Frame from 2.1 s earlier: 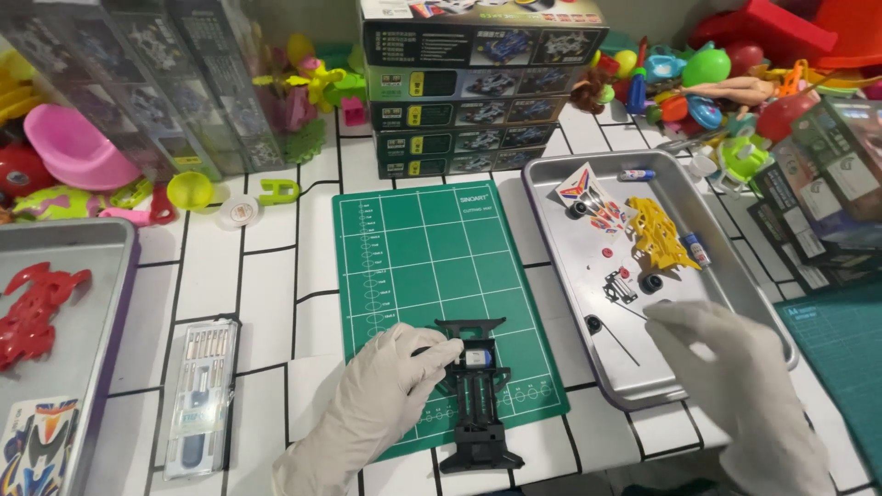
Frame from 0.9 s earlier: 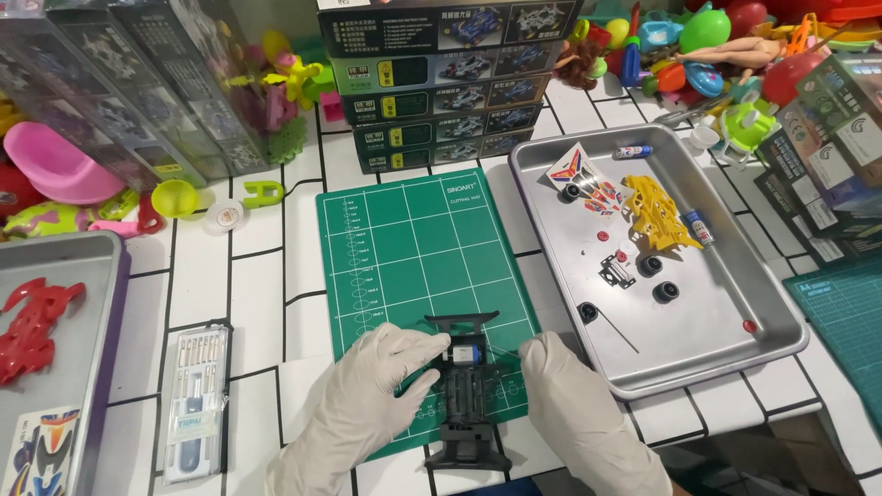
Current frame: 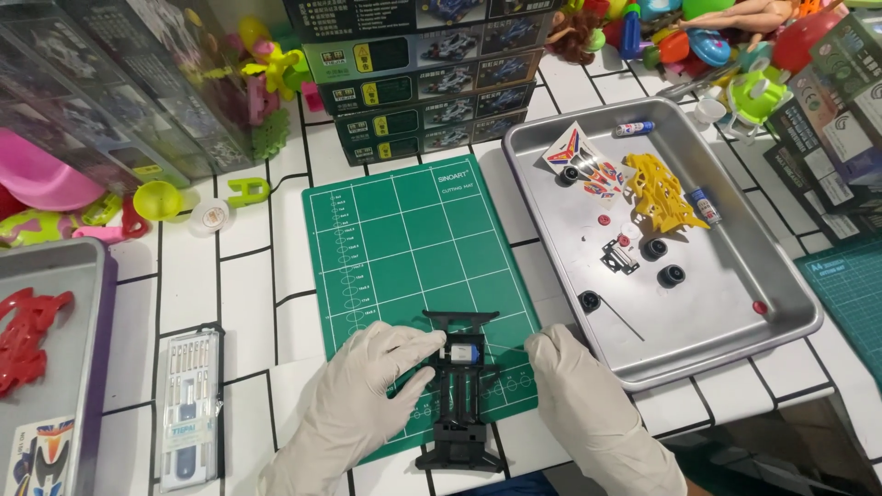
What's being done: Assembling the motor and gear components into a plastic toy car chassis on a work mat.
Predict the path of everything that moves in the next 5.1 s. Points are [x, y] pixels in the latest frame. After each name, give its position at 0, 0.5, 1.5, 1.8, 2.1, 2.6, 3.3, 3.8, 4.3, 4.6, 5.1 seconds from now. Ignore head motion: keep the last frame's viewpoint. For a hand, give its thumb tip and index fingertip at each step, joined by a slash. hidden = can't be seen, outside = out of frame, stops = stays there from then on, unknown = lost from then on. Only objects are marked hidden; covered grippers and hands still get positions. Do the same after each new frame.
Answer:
thin metal axle rod: [510, 350] [503, 341] [482, 338] [480, 342] [477, 342] stops
right hand: [569, 365]/[542, 367] [553, 355]/[529, 351] [517, 341]/[500, 336] [508, 343]/[496, 340] [510, 343]/[497, 336] [500, 344]/[494, 338] [505, 346]/[492, 333] [505, 344]/[498, 336] [510, 343]/[502, 335] stops

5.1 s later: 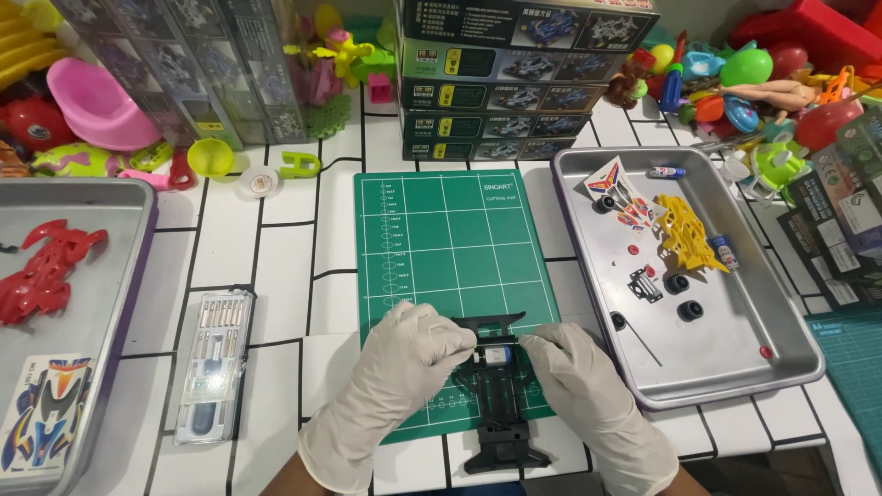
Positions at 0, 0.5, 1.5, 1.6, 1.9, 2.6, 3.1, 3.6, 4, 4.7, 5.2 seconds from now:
left hand: [469, 347]/[469, 346] [473, 350]/[479, 347] [473, 351]/[482, 350] [473, 352]/[481, 350] [475, 353]/[480, 351] [470, 365]/[473, 338] [470, 355]/[473, 345] stops
right hand: [542, 350]/[528, 336] [558, 355]/[526, 336] [564, 353]/[523, 340] [563, 353]/[522, 340] [551, 346]/[521, 341] [533, 342]/[521, 339] [524, 344]/[519, 344] [524, 347]/[520, 344] [522, 350]/[518, 345] stops

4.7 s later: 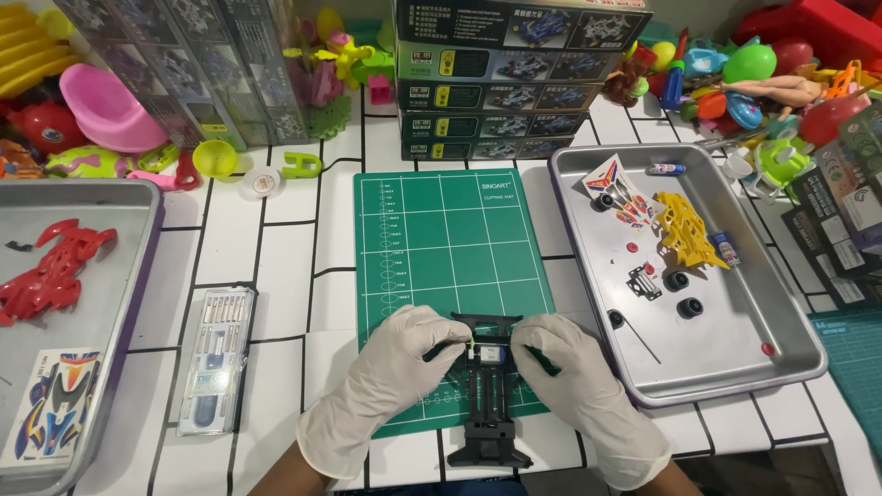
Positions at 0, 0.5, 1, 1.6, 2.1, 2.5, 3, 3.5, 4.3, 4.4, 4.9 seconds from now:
left hand: [463, 345]/[470, 336] [462, 348]/[470, 337] [453, 342]/[474, 344] [442, 334]/[459, 345] [436, 333]/[456, 345] [432, 335]/[458, 345] [444, 342]/[459, 345] [456, 348]/[471, 323] stops

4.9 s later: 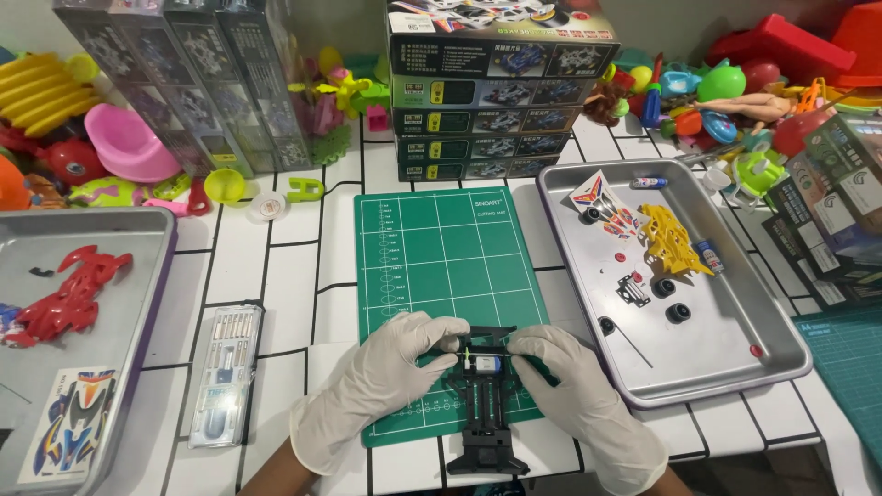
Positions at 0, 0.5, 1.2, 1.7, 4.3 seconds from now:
black toy car chassis with motor: [487, 400] [482, 404] [472, 382] [461, 364] [468, 367]
thin metal axle rod: [487, 354] [481, 357] [479, 341] [463, 322] [470, 322]
small green gear: [466, 354] [463, 357] [461, 336] [446, 322] [452, 322]
left hand: [452, 360]/[467, 330] [454, 469]/[440, 444] [442, 441]/[432, 426] [441, 430]/[432, 414] [440, 428]/[418, 383]
right hand: [515, 358]/[509, 350] [524, 459]/[531, 429] [496, 456]/[493, 440] [494, 433]/[492, 421] [637, 183]/[629, 176]

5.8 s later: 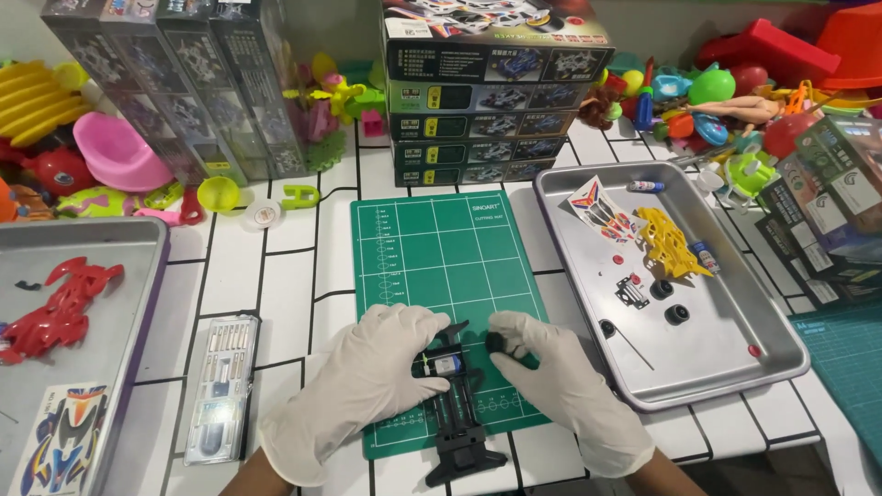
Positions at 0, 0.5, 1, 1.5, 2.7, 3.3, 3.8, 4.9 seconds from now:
black toy car chassis with motor: [452, 402] [452, 400] [452, 399] [452, 398] [457, 397] [461, 395] [465, 392] [468, 389]
black toy wheel: [496, 342] [483, 349] [481, 348] [480, 345] [476, 342] [476, 341] [471, 340] [472, 334]
left hand: [450, 388]/[445, 327] [410, 371]/[408, 357] [416, 361]/[418, 360] [415, 361]/[417, 361] [414, 361]/[406, 377] [420, 360]/[402, 376] [423, 362]/[407, 375] [421, 362]/[402, 382]
right hand: [496, 360]/[485, 331] [485, 362]/[472, 336] [482, 361]/[467, 335] [479, 361]/[466, 332] [481, 355]/[467, 329] [481, 352]/[471, 325] [477, 353]/[475, 342] [478, 346]/[474, 333]

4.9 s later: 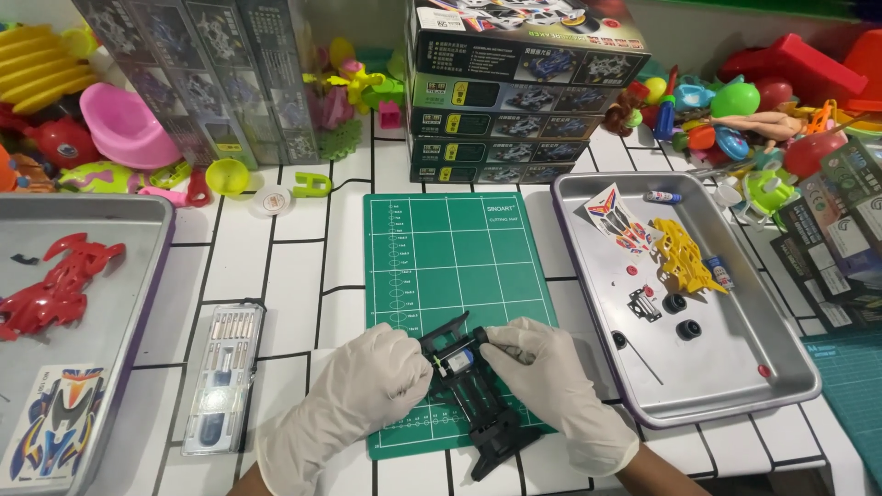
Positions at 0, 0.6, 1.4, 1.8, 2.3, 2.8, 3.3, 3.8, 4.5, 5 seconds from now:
black toy car chassis with motor: [474, 394] [474, 396] [474, 394] [475, 391] [472, 393] [478, 387] [475, 378] [457, 352] [440, 343] [451, 358]
thin metal axle rod: [455, 351] [455, 351] [454, 350] [456, 348] [455, 350] [459, 343] [455, 341] [428, 372] [426, 371] [460, 389]
black toy wheel: [478, 338] [478, 337] [477, 336] [478, 335] [476, 337] [486, 331] [477, 325] [415, 340] [461, 361] hidden
small green gear: [441, 362] [441, 361] [440, 359] [440, 361] [440, 360] [444, 351] [441, 352] [434, 387] [444, 378] [478, 384]
left hand: [427, 364]/[407, 383] [430, 365]/[411, 379] [427, 361]/[410, 377] [428, 361]/[413, 375] [428, 362]/[414, 375] [436, 361]/[409, 371] [424, 363]/[442, 324] [422, 431]/[405, 380] [443, 422]/[390, 327] [443, 434]/[426, 369]
right hand: [485, 351]/[482, 337] [483, 351]/[477, 338] [484, 348]/[478, 343] [482, 348]/[478, 335] [482, 349]/[478, 338] [502, 355]/[495, 321] [476, 444]/[509, 391] [517, 345]/[523, 341] [676, 369]/[665, 329] [631, 358]/[619, 326]

